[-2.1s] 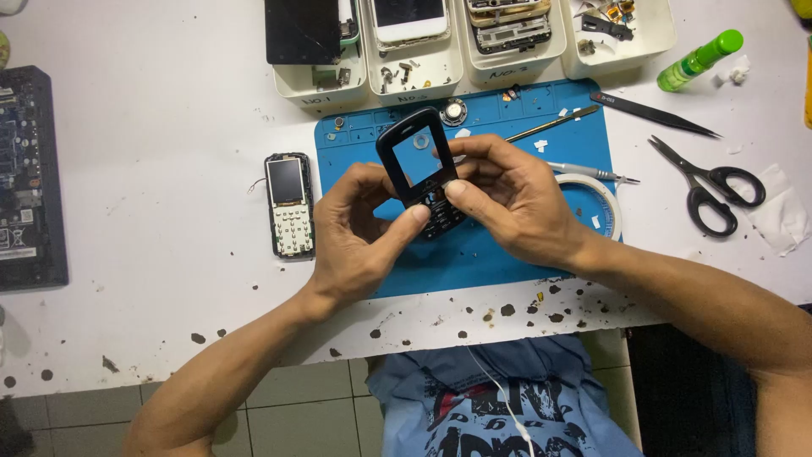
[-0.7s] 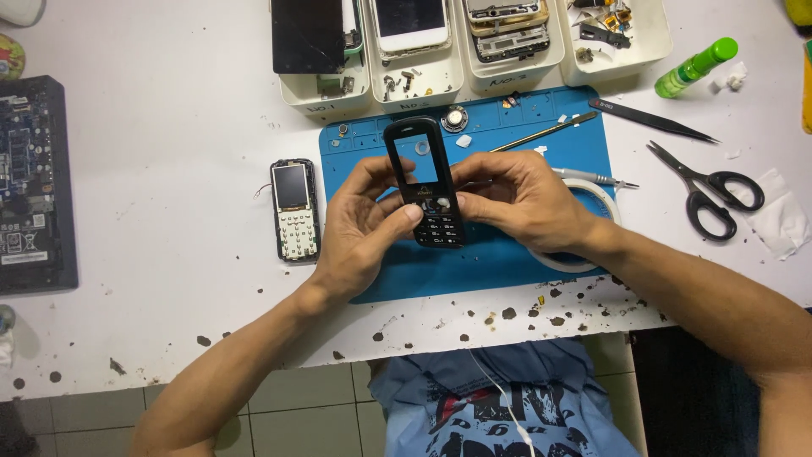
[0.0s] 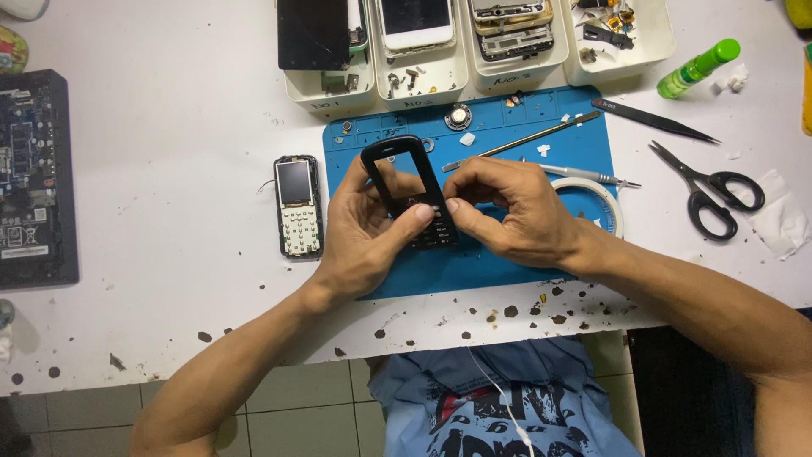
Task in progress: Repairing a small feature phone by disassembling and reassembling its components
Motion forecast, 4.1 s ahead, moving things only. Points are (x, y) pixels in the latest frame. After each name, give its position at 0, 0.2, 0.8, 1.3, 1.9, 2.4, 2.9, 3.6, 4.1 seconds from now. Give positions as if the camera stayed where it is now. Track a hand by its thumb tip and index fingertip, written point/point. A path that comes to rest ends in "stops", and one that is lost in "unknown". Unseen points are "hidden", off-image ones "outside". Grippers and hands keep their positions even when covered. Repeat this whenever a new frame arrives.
black phone front housing with keypad: (410, 193) (411, 195) (413, 192) (414, 190) (424, 193) (431, 173) (433, 177) (435, 179) (427, 203)
left hand: (422, 210)/(395, 188) (427, 213)/(396, 182) (426, 207)/(397, 168) (429, 203)/(417, 172) (446, 200)/(455, 165) (420, 198)/(424, 166) (423, 203)/(416, 169) (423, 200)/(420, 163) (366, 172)/(381, 153)
right hand: (450, 201)/(445, 203) (445, 200)/(441, 204) (455, 204)/(442, 183) (455, 214)/(440, 182) (445, 212)/(432, 160) (454, 187)/(450, 143) (451, 191)/(448, 170) (455, 198)/(454, 174) (446, 218)/(448, 170)

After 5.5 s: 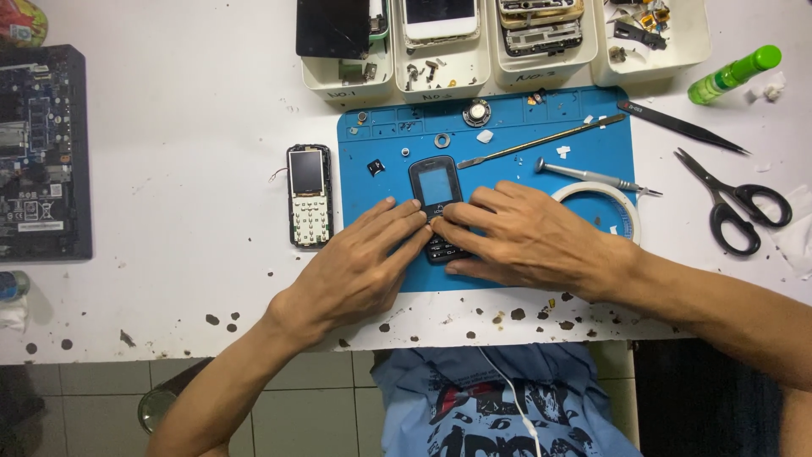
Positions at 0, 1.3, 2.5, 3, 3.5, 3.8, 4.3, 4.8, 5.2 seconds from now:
small black keypad button piece: (376, 166) (376, 166) (487, 204) (487, 208) (491, 205) (492, 212) (499, 222) (483, 211) (489, 215)
left hand: (402, 254)/(432, 235) (406, 245)/(437, 221) (482, 215)/(493, 222) (481, 205)/(463, 191) (479, 203)/(448, 199) (485, 216)/(454, 213) (494, 224)/(479, 213) (479, 214)/(459, 196) (482, 217)/(463, 206)
right hand: (445, 265)/(445, 231) (501, 231)/(480, 192) (505, 212)/(495, 188) (500, 219)/(499, 160) (515, 207)/(513, 164) (500, 217)/(513, 175) (528, 220)/(531, 219) (513, 213)/(508, 169) (501, 225)/(495, 156)

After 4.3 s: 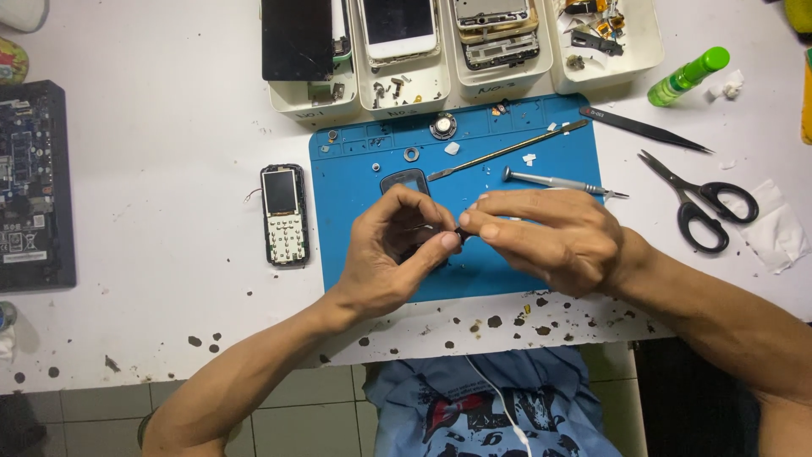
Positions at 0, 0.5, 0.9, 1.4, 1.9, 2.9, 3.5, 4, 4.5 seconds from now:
small black keypad button piece: (461, 234) (448, 223) (454, 227) (449, 223) (449, 215) (456, 226) stops
left hand: (455, 236)/(441, 226) (440, 227)/(420, 211) (445, 229)/(424, 220) (447, 227)/(426, 218) (448, 223)/(446, 209) (448, 228)/(454, 222) (449, 227)/(439, 200) (453, 233)/(438, 205) (452, 234)/(439, 209)
right hand: (485, 231)/(482, 232) (473, 224)/(464, 182) (464, 236)/(454, 170) (467, 232)/(461, 168) (473, 224)/(461, 198) (470, 229)/(456, 223) (462, 233)/(457, 227) (465, 225)/(459, 221) (464, 221)/(460, 226)

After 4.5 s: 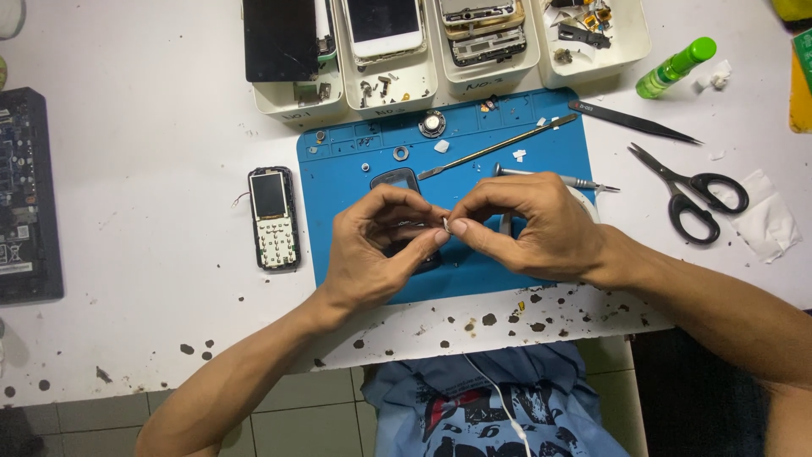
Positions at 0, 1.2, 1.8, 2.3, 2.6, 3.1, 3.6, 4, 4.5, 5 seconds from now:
left hand: (444, 234)/(430, 209) (444, 230)/(425, 206) (440, 227)/(426, 203) (443, 227)/(431, 205) (440, 224)/(433, 201) (438, 222)/(431, 197) (448, 232)/(456, 214) (441, 231)/(453, 230) (448, 242)/(436, 237) (436, 225)/(447, 227)
right hand: (455, 221)/(451, 225) (456, 217)/(457, 220) (458, 208)/(454, 211) (458, 214)/(453, 214) (460, 211)/(452, 210) (453, 219)/(449, 214) (456, 223)/(445, 216) (458, 233)/(450, 227) stops

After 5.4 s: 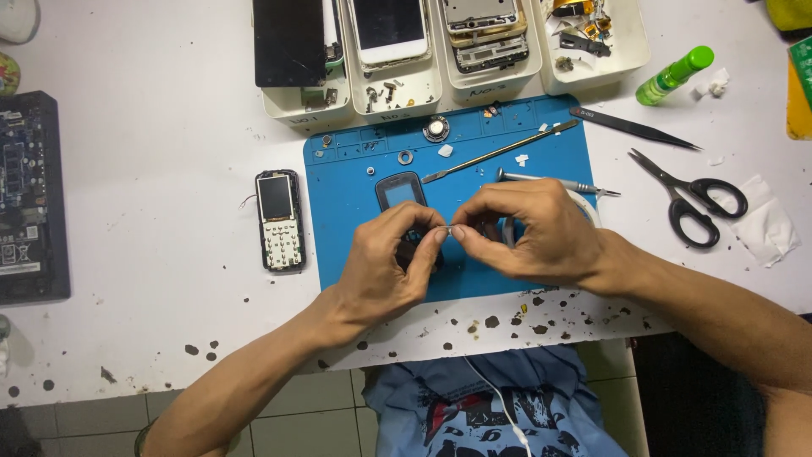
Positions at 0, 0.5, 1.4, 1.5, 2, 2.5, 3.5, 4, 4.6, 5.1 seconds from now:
small black keypad button piece: (449, 228) (444, 222) (419, 225) (427, 250) (461, 320) (463, 306) (466, 313) stops
black tweezers: (633, 128) (633, 128) (654, 131) (673, 131) (590, 355) (578, 366) (576, 388) stops
left hand: (438, 226)/(446, 230) (440, 226)/(445, 222) (418, 228)/(423, 229) (420, 251)/(425, 252) (455, 313)/(457, 310) (467, 311)/(457, 298) (469, 317)/(467, 305) (469, 320)/(464, 307) stops
right hand: (455, 227)/(454, 229) (476, 226)/(464, 226) (683, 149)/(667, 131) (680, 163)/(684, 125) (543, 362)/(562, 341) (531, 355)/(538, 346) (529, 373)/(527, 371) (529, 373)/(526, 374) (535, 375)/(530, 368) (526, 368)/(531, 368)

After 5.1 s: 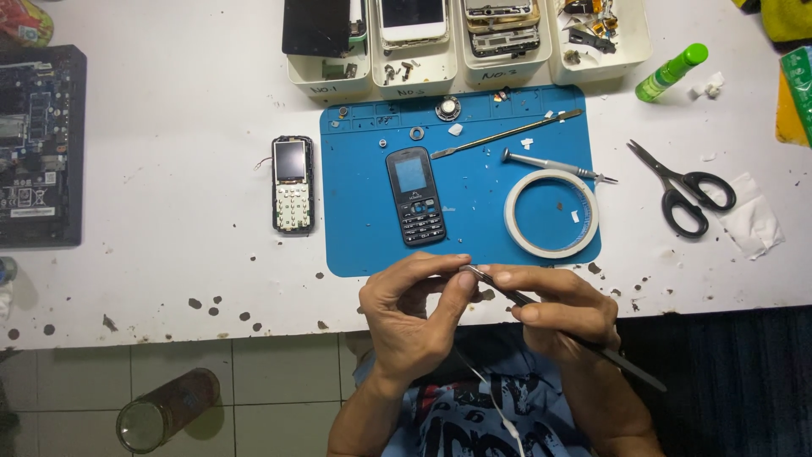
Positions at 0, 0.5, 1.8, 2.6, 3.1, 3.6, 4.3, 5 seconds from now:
black tweezers: (571, 329) (573, 328) (575, 328) (573, 325) (585, 308) (587, 308) (592, 294) (586, 301)
right hand: (521, 318)/(527, 314) (531, 321)/(526, 312) (532, 322)/(531, 312) (524, 313)/(519, 301) (531, 293)/(523, 288) (538, 295)/(526, 291) (549, 296)/(540, 291) (537, 293)/(526, 287)

